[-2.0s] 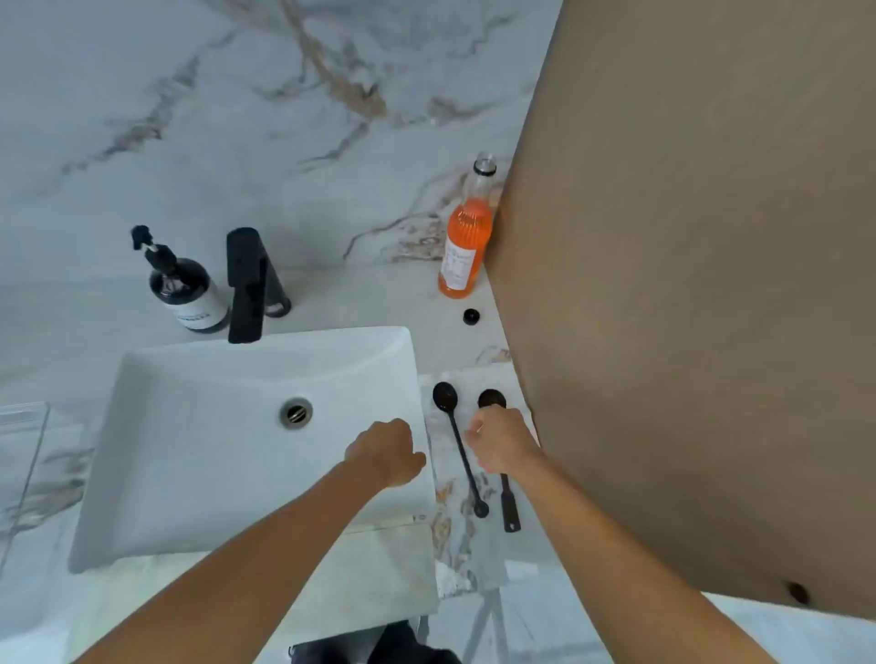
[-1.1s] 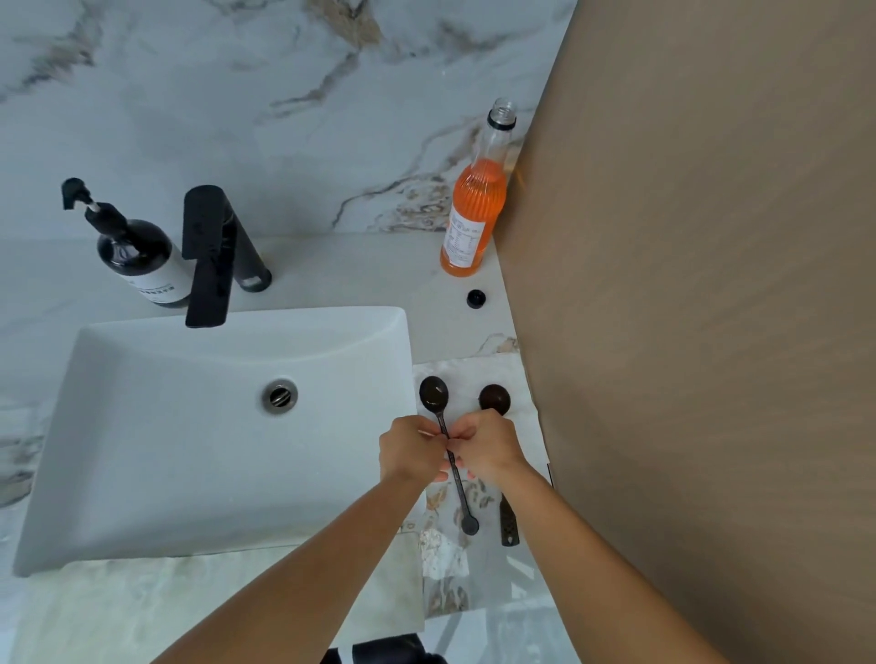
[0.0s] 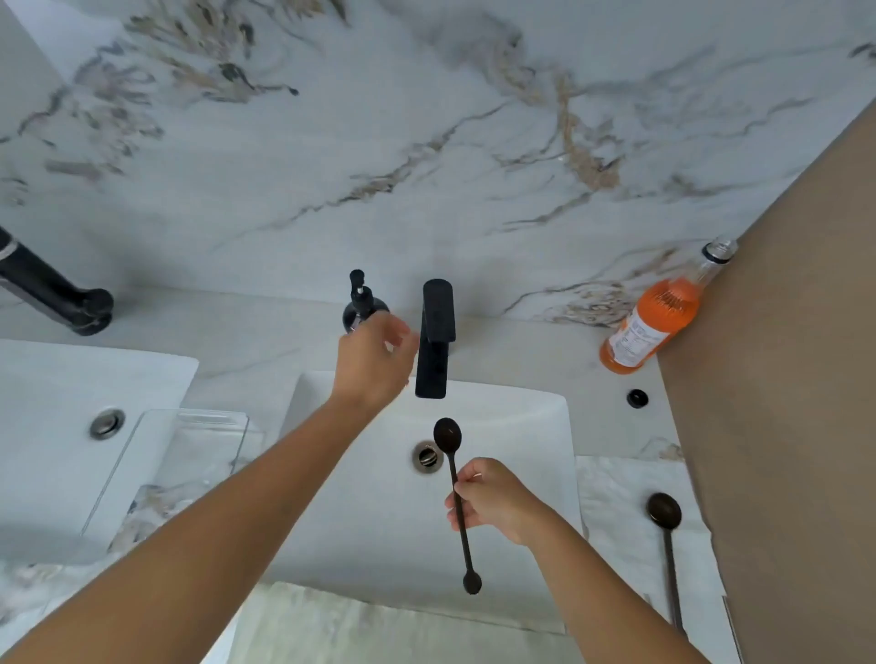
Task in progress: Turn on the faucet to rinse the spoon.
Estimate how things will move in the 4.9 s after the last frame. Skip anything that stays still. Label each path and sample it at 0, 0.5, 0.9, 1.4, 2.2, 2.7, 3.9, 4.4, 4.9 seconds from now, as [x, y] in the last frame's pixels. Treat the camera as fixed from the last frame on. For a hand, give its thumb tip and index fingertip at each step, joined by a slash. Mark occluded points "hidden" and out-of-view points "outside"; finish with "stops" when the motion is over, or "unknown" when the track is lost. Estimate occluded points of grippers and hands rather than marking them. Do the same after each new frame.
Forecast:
dark double-ended spoon: [458, 504] [467, 481] [474, 452] [481, 443] [478, 439] [471, 446] [450, 481] stops
left hand: [411, 333]/[408, 338] [448, 307]/[450, 325] [444, 304]/[447, 325] [445, 308]/[451, 321] [437, 304]/[448, 309] [432, 291]/[445, 303] [428, 406]/[445, 410] [432, 406]/[438, 417] [439, 404]/[451, 404]
right hand: [466, 486]/[457, 486] [476, 468]/[463, 471] [484, 451]/[479, 454] [496, 445]/[491, 447] [492, 441]/[485, 441] [488, 449]/[477, 448] [451, 461]/[439, 467] [448, 462]/[437, 465] [452, 456]/[438, 464]

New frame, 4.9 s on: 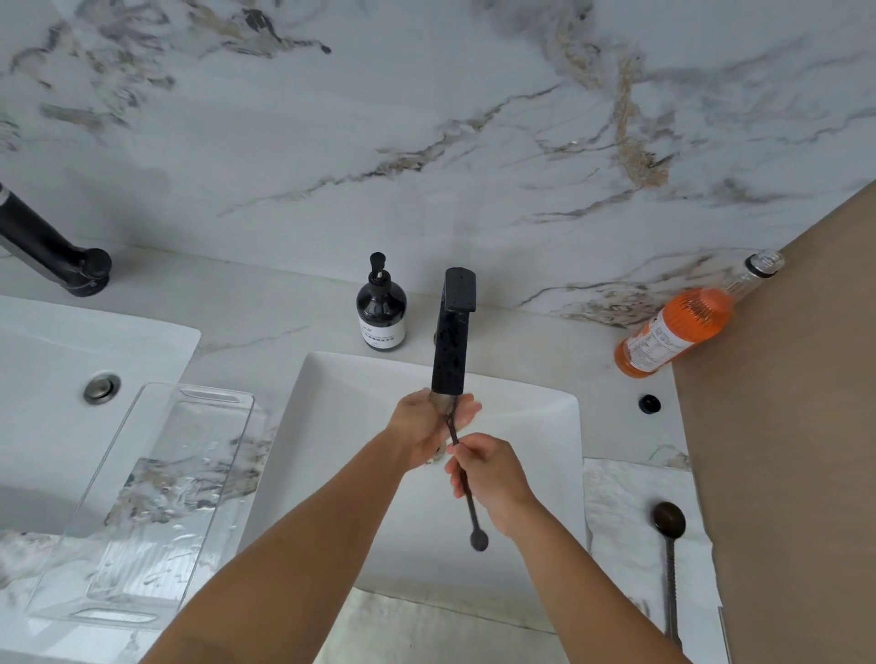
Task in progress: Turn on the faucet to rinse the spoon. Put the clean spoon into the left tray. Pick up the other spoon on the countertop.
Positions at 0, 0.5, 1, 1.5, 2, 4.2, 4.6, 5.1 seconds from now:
dark double-ended spoon: [463, 475] [456, 481] [453, 500] [423, 507] [369, 455] hidden hidden hidden
left hand: [451, 398]/[464, 398] [447, 417]/[464, 398] [426, 422]/[442, 412] [433, 457]/[447, 458] [372, 454]/[370, 449] [517, 489]/[514, 493] [471, 460]/[466, 469] [425, 422]/[457, 414]
right hand: [463, 453]/[448, 461] [454, 462]/[442, 469] [453, 483]/[437, 493] [433, 503]/[421, 505] [433, 497]/[429, 492] [580, 552]/[558, 523] [682, 569]/[690, 575] [661, 571]/[687, 590]

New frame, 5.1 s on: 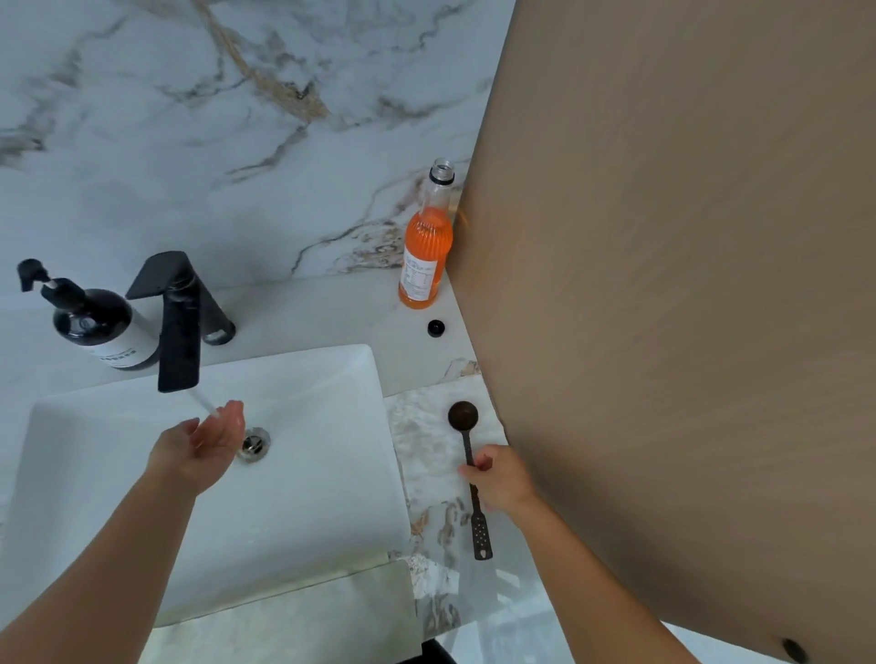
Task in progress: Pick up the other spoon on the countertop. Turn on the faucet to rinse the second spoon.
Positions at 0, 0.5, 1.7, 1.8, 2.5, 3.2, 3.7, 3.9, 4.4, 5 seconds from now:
dark spoon with perforated handle: [472, 479] [294, 509] [227, 475] [217, 476] [201, 466] [170, 463] [174, 459] [184, 474] [179, 501] [190, 531]
left hand: [203, 426]/[237, 405] [172, 423]/[198, 412] [219, 404]/[226, 408] [222, 413]/[226, 410] [207, 419]/[228, 426] [179, 443]/[187, 470] [188, 436]/[203, 451] [194, 436]/[216, 437] [190, 461]/[201, 468] [196, 482]/[204, 497]
right hand: [461, 469]/[477, 475] [280, 497]/[292, 507] [213, 446]/[229, 459] [217, 418]/[228, 424] [212, 389]/[226, 398] [202, 421]/[205, 417] [223, 388]/[206, 370] [205, 322]/[150, 258] [234, 398]/[247, 396] [215, 441]/[190, 444]

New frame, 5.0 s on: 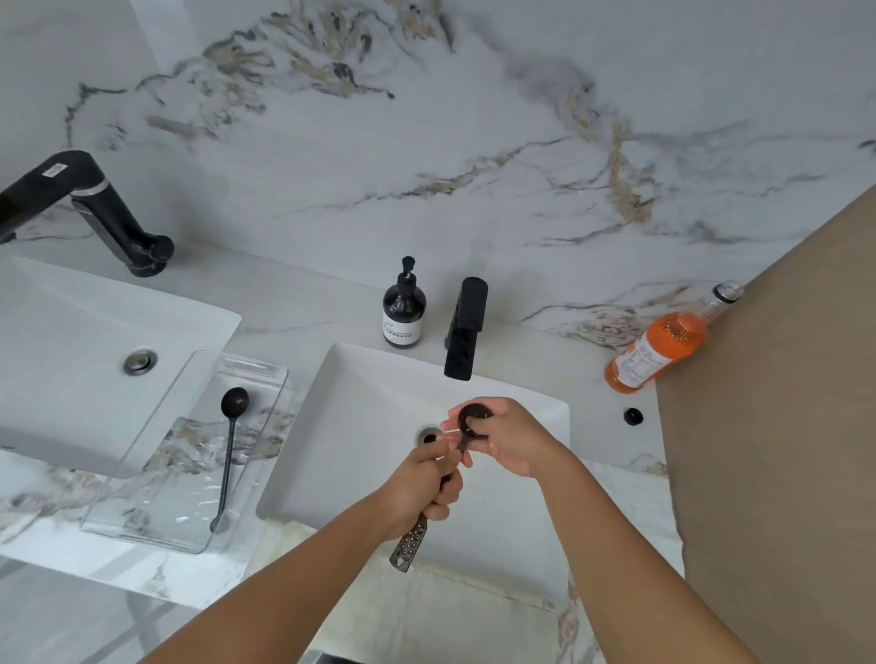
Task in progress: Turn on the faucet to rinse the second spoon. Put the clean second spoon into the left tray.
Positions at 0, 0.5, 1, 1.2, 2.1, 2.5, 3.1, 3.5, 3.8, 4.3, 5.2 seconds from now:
dark spoon with perforated handle: [439, 486] [426, 448] [436, 504] [439, 486] [322, 457] [175, 471] [202, 439] [185, 435] stops
left hand: [455, 452]/[462, 467] [441, 437]/[448, 458] [445, 481]/[445, 506] [446, 455]/[448, 494] [331, 442]/[337, 464] [179, 456]/[198, 469] [214, 433]/[210, 437] [231, 434]/[219, 434] [224, 441]/[229, 439] [231, 438]/[225, 449] [232, 436]/[236, 427]
right hand: [468, 427]/[452, 421] [471, 417]/[459, 412] [462, 441]/[454, 451] [446, 395]/[461, 394] [492, 456]/[486, 461] [470, 470]/[465, 475] [466, 524]/[465, 530] [457, 536]/[455, 543] [457, 544]/[455, 549] [457, 555]/[452, 562] [414, 590]/[438, 594]

